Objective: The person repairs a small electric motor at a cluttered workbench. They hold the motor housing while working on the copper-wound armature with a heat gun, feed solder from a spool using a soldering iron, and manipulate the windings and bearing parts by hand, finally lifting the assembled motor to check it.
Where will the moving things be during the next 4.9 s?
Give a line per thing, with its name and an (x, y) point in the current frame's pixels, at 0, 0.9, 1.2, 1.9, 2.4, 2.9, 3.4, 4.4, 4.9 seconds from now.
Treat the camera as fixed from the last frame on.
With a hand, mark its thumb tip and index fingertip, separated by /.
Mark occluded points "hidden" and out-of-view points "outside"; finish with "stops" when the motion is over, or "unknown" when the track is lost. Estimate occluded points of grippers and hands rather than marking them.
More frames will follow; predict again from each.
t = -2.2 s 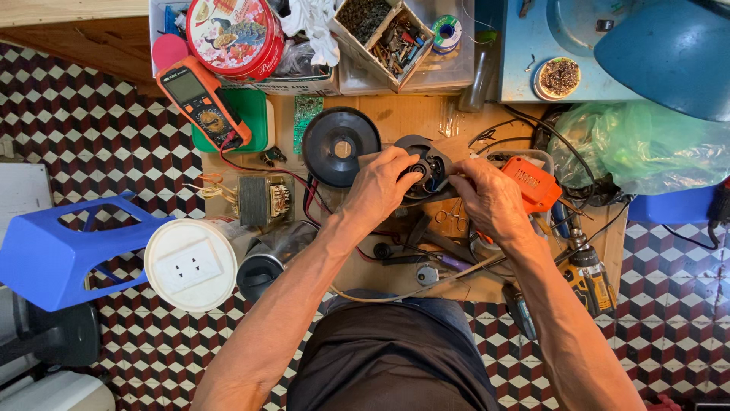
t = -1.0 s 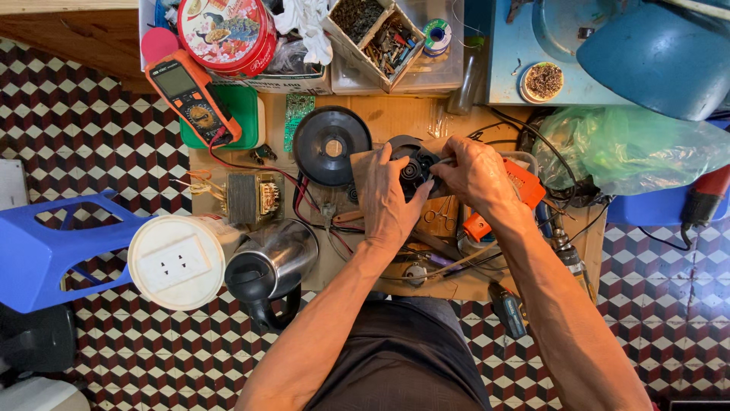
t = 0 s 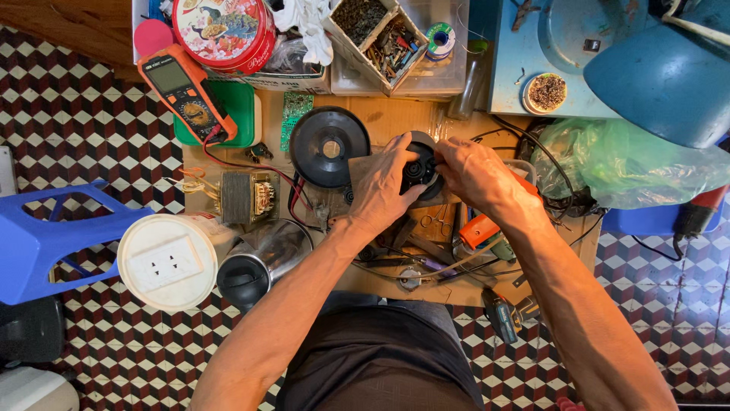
black round housing with central connector: (419, 167) (421, 164) (423, 164) (420, 160) (422, 159) (422, 161) (421, 157) (397, 162) (398, 164)
beige power cord with plug: (462, 264) (467, 258) (469, 251) (476, 246) (472, 241) (468, 239) (470, 249) (454, 272) (450, 276)
left hand: (422, 187)/(412, 147) (431, 183)/(419, 127) (430, 182)/(426, 134) (430, 177)/(424, 132) (431, 177)/(415, 111) (434, 174)/(414, 103) (432, 171)/(419, 103) (395, 201)/(402, 200) (370, 201)/(368, 200)
right hand: (441, 168)/(442, 158) (451, 168)/(458, 162) (442, 164)/(445, 154) (451, 158)/(457, 153) (444, 153)/(441, 147) (437, 150)/(439, 147) (437, 156)/(434, 127) (416, 174)/(424, 169) (418, 174)/(426, 185)

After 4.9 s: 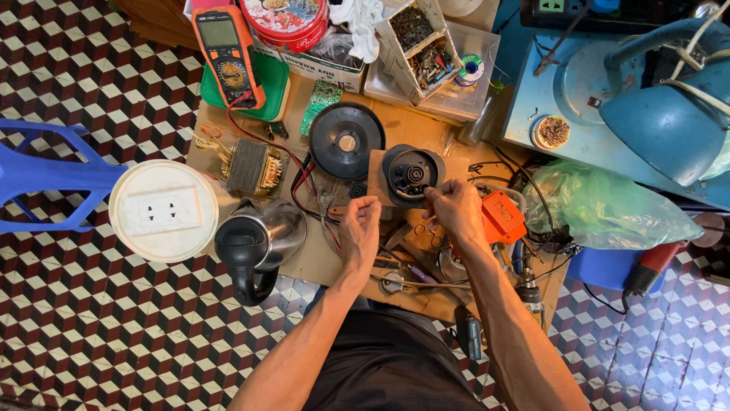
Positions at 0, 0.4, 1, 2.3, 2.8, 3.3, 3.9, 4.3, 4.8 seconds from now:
black round housing with central connector: (412, 175) (395, 176) (396, 173) (416, 163) (414, 161) (414, 160) stops
beige power cord with plug: (439, 287) (428, 284) (422, 283) (425, 278) (428, 274) (418, 267) (421, 267) (427, 265) (467, 252)
left hand: (378, 203)/(374, 203) (373, 202)/(370, 208) (373, 186)/(366, 182) (403, 181)/(401, 167) (401, 179)/(402, 170) (407, 184)/(407, 176) stops
right hand: (429, 188)/(433, 199) (403, 192)/(408, 204) (401, 193)/(404, 204) (425, 189)/(430, 185) (424, 184)/(429, 182) (426, 184)/(430, 185) (430, 183)/(430, 181) (419, 181)/(429, 183) (418, 187)/(420, 181)

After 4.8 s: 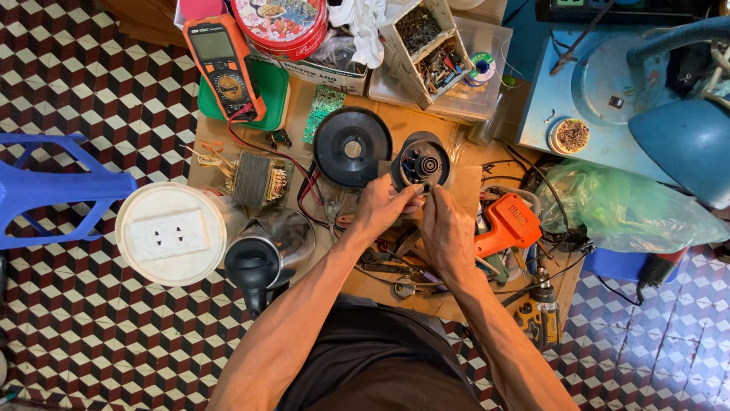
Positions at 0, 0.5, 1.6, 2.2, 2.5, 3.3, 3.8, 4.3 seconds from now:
beige power cord with plug: (484, 264) (479, 270) (482, 267) (472, 271) (459, 280) (462, 291) (472, 287) (452, 294)
left hand: (419, 186)/(419, 185) (418, 187)/(417, 187) (409, 189)/(414, 186) (409, 190)/(414, 186) (409, 190)/(412, 190) (412, 193)/(414, 192) (413, 187)/(415, 189) (424, 199)/(434, 214)
right hand: (430, 197)/(431, 189) (424, 203)/(426, 201) (430, 194)/(430, 184) (426, 199)/(426, 186) (416, 204)/(417, 188) (417, 208)/(427, 189) (428, 208)/(429, 186) (460, 210)/(453, 193)

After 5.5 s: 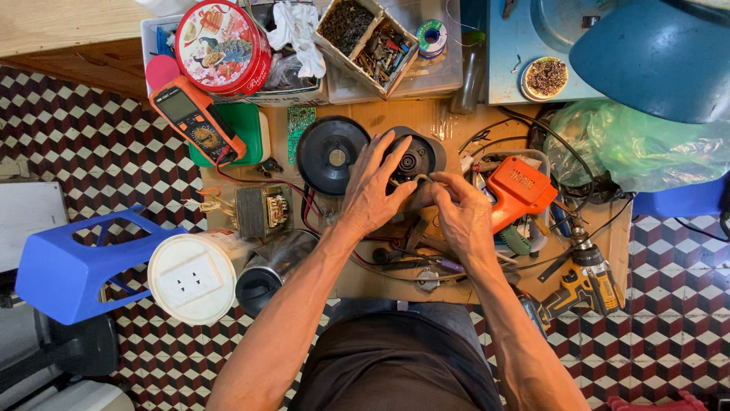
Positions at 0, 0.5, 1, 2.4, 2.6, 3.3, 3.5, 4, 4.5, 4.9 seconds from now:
beige power cord with plug: (456, 276) (458, 273) (462, 273) (463, 272) (463, 273) (506, 264) (498, 259) (494, 264) (486, 270) (509, 254)
right hand: (436, 188)/(432, 178) (433, 181)/(426, 172) (433, 186)/(427, 177) (436, 186)/(427, 172) (436, 186)/(426, 173) (432, 193)/(425, 176) (424, 198)/(421, 176) (424, 201)/(422, 178) (422, 215)/(428, 177) (428, 188)/(427, 197)

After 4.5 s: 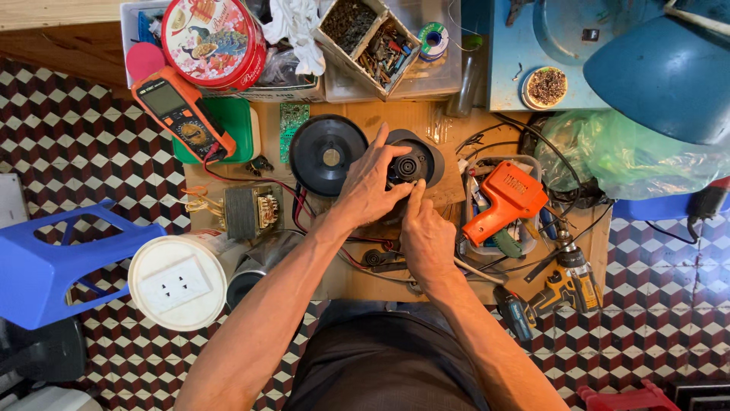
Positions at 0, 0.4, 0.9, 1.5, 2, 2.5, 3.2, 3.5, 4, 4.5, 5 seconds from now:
beige power cord with plug: (477, 272) (500, 257) (466, 271) (463, 272) (460, 274) (515, 229) stops
purple-handled screwdriver: (434, 267) (434, 267) (434, 267) (434, 267) (434, 267) (434, 267) (434, 267) (434, 267) (434, 267) (422, 264) (429, 212)
right hand: (417, 218)/(424, 180) (425, 192)/(424, 201) (421, 188)/(428, 204) (416, 183)/(424, 202) (416, 183)/(441, 183) (445, 241)/(446, 236) (418, 270)/(420, 262) (417, 268)/(419, 256) (395, 275)/(398, 267) (409, 258)/(410, 245) (425, 206)/(419, 205)

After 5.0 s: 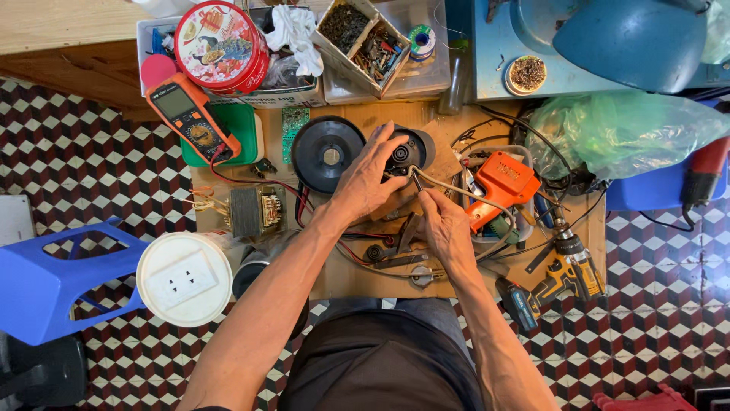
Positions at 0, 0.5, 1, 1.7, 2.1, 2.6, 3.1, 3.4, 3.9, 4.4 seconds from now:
purple-handled screwdriver: (425, 200) (428, 199) (431, 192) (432, 190) (431, 189) (431, 189) (431, 185) (433, 185) (430, 194) (430, 197)
right hand: (421, 193)/(416, 194) (425, 195)/(424, 195) (429, 195)/(428, 199) (428, 190)/(433, 199) (425, 183)/(426, 193) (427, 183)/(430, 192) (426, 181)/(431, 193) (433, 174)/(429, 197) (426, 186)/(424, 191) (428, 190)/(423, 206)

